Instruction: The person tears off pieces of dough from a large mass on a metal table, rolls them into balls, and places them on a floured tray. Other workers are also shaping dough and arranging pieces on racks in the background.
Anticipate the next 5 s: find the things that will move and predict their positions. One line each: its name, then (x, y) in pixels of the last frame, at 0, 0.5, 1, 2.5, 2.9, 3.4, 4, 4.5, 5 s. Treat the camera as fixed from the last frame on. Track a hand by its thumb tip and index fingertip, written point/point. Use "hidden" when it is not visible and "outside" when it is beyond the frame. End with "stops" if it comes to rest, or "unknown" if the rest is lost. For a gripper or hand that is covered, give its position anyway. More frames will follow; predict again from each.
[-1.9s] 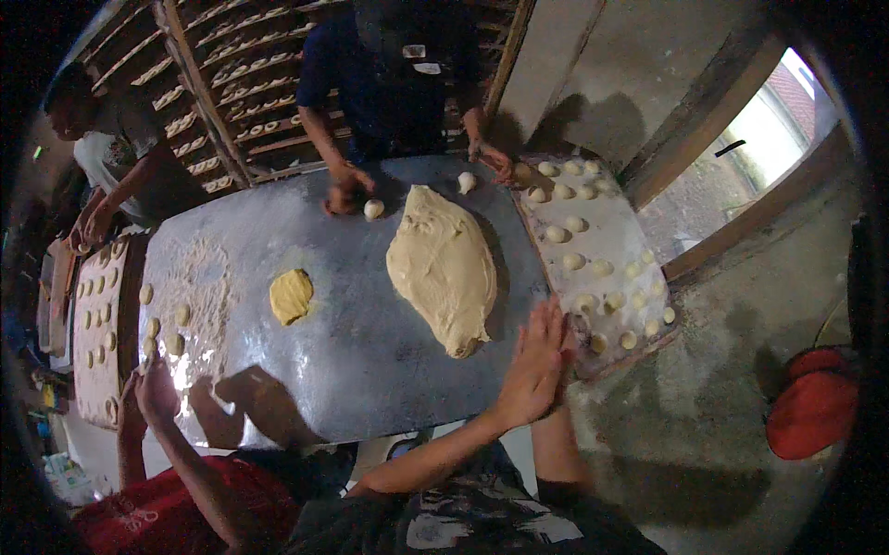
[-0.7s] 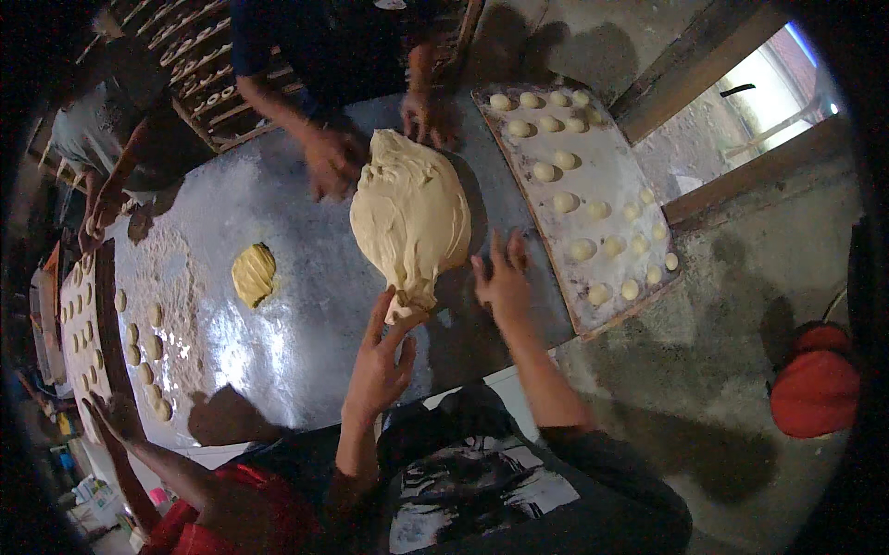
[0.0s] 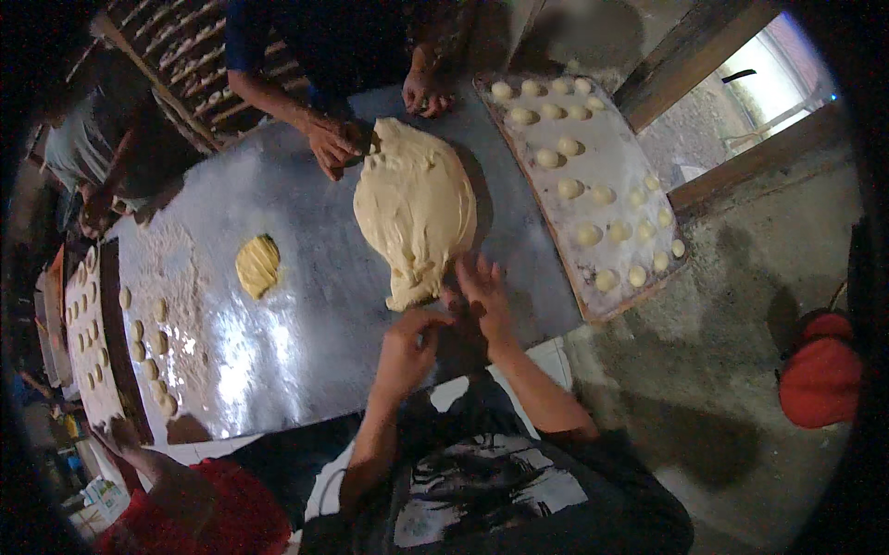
large pale dough mass: (414, 205) (414, 205) (414, 205) (416, 205) (411, 206) (419, 206) (417, 210) (413, 200) (432, 211)
small dough ball: (479, 294) (494, 294) (509, 304) hidden hidden hidden hidden hidden hidden
small dough ball: hidden hidden hidden (480, 278) (494, 319) (480, 288) (489, 284) (495, 249) (607, 284)
left hand: (430, 334)/(444, 321) (411, 351)/(422, 340) (499, 315)/(493, 310) (402, 298)/(405, 281) (398, 301)/(401, 284) (404, 309)/(411, 293) (382, 337)/(390, 325) (414, 288)/(383, 278) (399, 327)/(392, 317)
right hand: (458, 311)/(460, 278) (490, 279)/(496, 249) (503, 274)/(499, 301) (460, 284)/(471, 261) (473, 305)/(482, 277) (462, 280)/(467, 259) (474, 271)/(485, 241) (495, 257)/(509, 232) (559, 358)/(562, 336)

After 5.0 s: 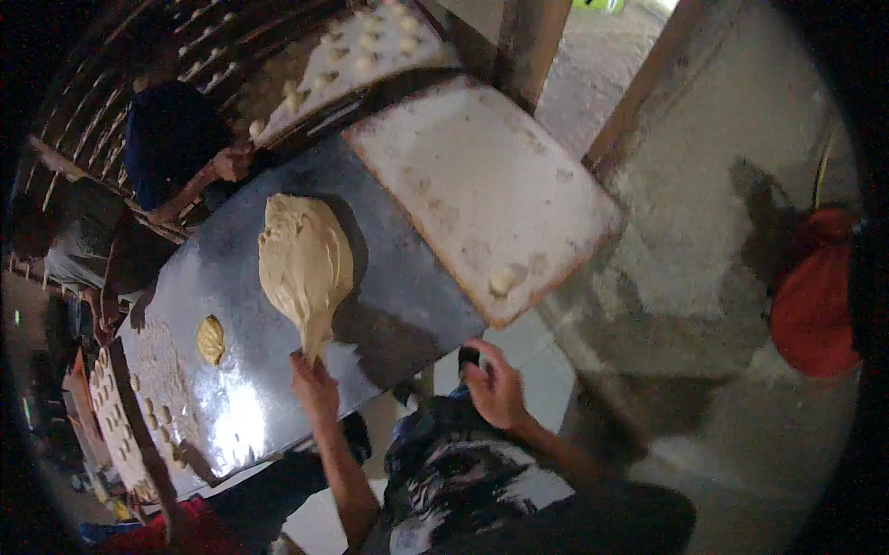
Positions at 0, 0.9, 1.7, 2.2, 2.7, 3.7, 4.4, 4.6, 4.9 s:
small dough ball: hidden (414, 339) (424, 387) (393, 321) (398, 293) (474, 219) stops
small dough ball: hidden hidden hidden hidden hidden hidden (418, 389) (428, 398) (424, 304)
left hand: (316, 363)/(311, 355) (344, 335)/(344, 327) (323, 280)/(319, 281) (340, 300)/(333, 298) (330, 317)/(314, 307) (344, 343)/(324, 328) (403, 350)/(406, 352) (339, 324)/(338, 330) (399, 272)/(403, 241)
right hand: (464, 370)/(472, 345) (404, 332)/(403, 309) (416, 393)/(416, 368) (395, 309)/(389, 280) (396, 311)/(392, 284) (461, 238)/(479, 200) (405, 358)/(402, 371) (409, 387)/(422, 393) (399, 323)/(402, 297)

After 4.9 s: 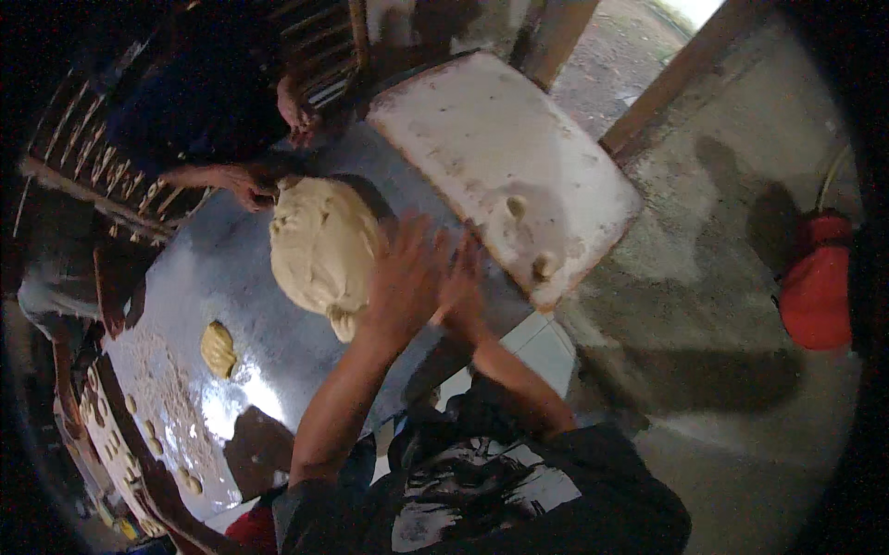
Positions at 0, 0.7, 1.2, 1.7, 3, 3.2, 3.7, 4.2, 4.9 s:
small dough ball: (453, 294) (427, 334) (449, 279) (451, 289) (574, 235) stops
small dough ball: hidden hidden hidden hidden hidden (447, 379) (437, 299) (440, 310) (437, 288)
left hand: (438, 265)/(440, 232) (505, 240)/(516, 210) (295, 312)/(281, 289) (312, 384)/(305, 368) (449, 402)/(434, 359) (455, 345)/(449, 323) (380, 357)/(386, 336) (429, 316)/(430, 314) (375, 316)/(362, 305)
right hand: (428, 316)/(428, 289) (413, 342)/(410, 319) (431, 295)/(424, 268) (428, 284)/(426, 262) (377, 308)/(369, 337) (435, 331)/(421, 355) (417, 303)/(417, 276) (433, 296)/(431, 307) (428, 317)/(420, 283)

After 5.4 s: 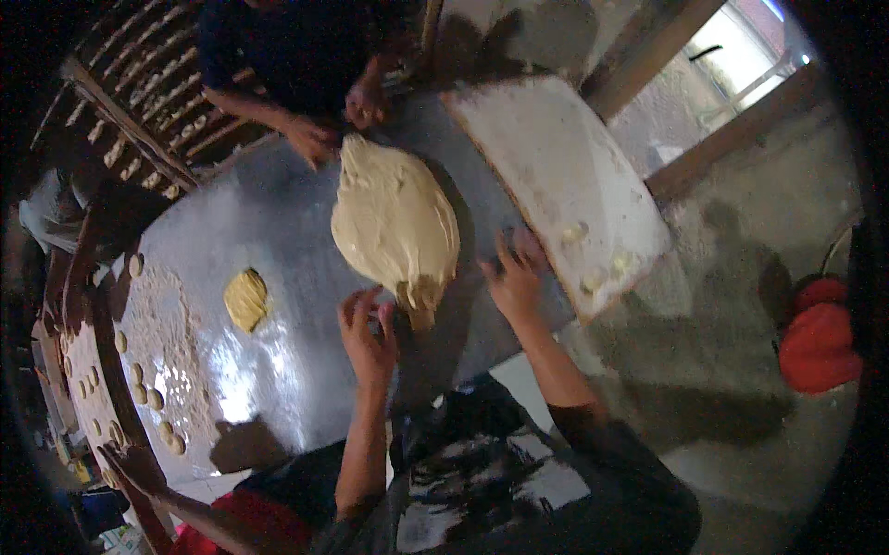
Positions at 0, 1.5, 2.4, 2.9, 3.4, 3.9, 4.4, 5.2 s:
small dough ball: (511, 277) (616, 245) (603, 228) stops
small dough ball: hidden hidden (515, 352) (519, 300) (519, 309) (505, 332) (507, 347) (485, 317)
left hand: (392, 303)/(383, 286) (411, 307)/(396, 301) (433, 312)/(433, 302) (486, 329)/(478, 319) (428, 263)/(418, 254) (443, 297)/(438, 289) (422, 257)/(416, 259) (367, 306)/(367, 299)
right hand: (481, 287)/(488, 257) (588, 227)/(602, 216) (499, 348)/(503, 339) (507, 300)/(512, 297) (493, 314)/(499, 292) (498, 323)/(494, 307) (493, 327)/(502, 317) (472, 297)/(475, 275)

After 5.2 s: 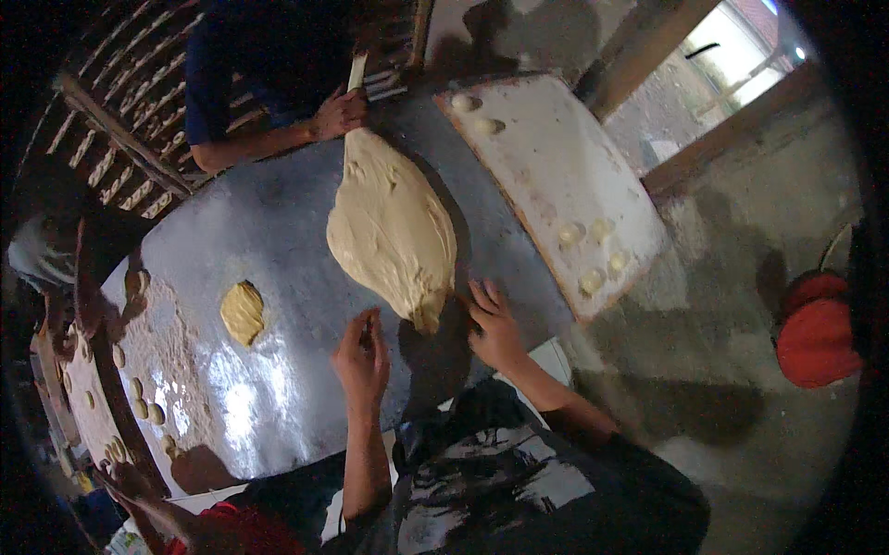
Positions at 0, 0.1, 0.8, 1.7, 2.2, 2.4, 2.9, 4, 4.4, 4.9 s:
small dough ball: (486, 322) (507, 280) (502, 280) (645, 250) stops
small dough ball: hidden hidden hidden hidden (509, 378) (525, 372) (518, 288) (510, 292) (483, 297) (519, 289)
left hand: (369, 315)/(369, 307) (362, 329)/(363, 324) (397, 341)/(393, 336) (435, 346)/(426, 326) (482, 329)/(478, 331) (450, 311)/(443, 313) (423, 329)/(422, 308) (396, 333)/(398, 322) (404, 347)/(409, 340) (371, 362)/(369, 355)
right hand: (473, 302)/(476, 279) (493, 263)/(496, 242) (487, 267)/(498, 241) (453, 302)/(446, 315) (483, 383)/(481, 367) (500, 364)/(504, 356) (494, 297)/(493, 265) (497, 289)/(501, 258) (478, 299)/(482, 271) (500, 289)/(518, 266)

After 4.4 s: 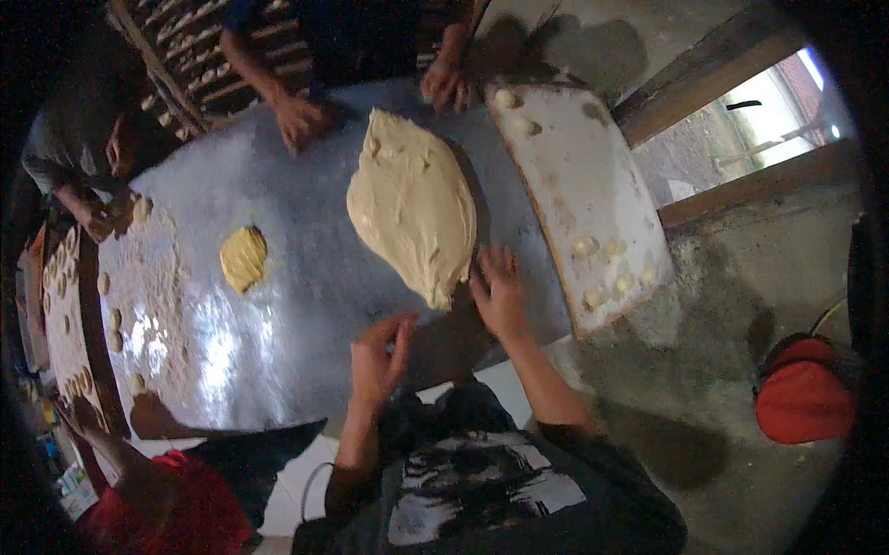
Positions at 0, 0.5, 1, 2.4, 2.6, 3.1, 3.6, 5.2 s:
large pale dough mass: (411, 205) (411, 205) (407, 197) (417, 205) (417, 205) (417, 205) (417, 205) (450, 208)
small dough ball: (493, 287) (511, 282) (671, 269) (664, 265) stops
small dough ball: hidden hidden hidden (493, 328) (478, 282) (518, 281) (510, 291) (659, 253)
left hand: (403, 323)/(408, 318) (365, 333)/(363, 327) (421, 280)/(403, 262) (386, 303)/(397, 285) (378, 310)/(389, 296) (378, 333)/(392, 327) (379, 344)/(393, 341) (505, 370)/(508, 339)
right hand: (480, 291)/(489, 263) (505, 285)/(525, 265) (668, 255)/(686, 258) (482, 319)/(485, 287) (468, 288)/(484, 253) (493, 273)/(501, 253) (487, 278)/(496, 254) (448, 302)/(428, 307)

